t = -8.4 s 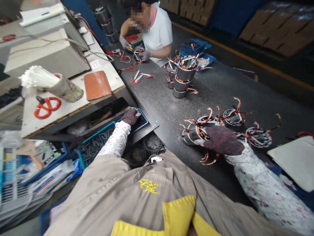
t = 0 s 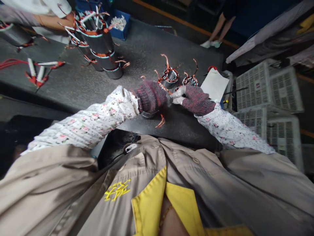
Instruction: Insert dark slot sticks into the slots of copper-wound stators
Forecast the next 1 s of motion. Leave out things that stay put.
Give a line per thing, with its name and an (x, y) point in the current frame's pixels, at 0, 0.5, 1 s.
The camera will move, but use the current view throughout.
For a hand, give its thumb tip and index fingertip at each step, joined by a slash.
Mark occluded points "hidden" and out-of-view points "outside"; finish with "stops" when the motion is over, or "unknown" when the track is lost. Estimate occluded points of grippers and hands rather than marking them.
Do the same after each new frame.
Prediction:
left hand: (163, 102)/(159, 102) (155, 99)/(155, 96) (150, 95)/(152, 92)
right hand: (174, 101)/(172, 100) (170, 101)/(161, 94) unknown

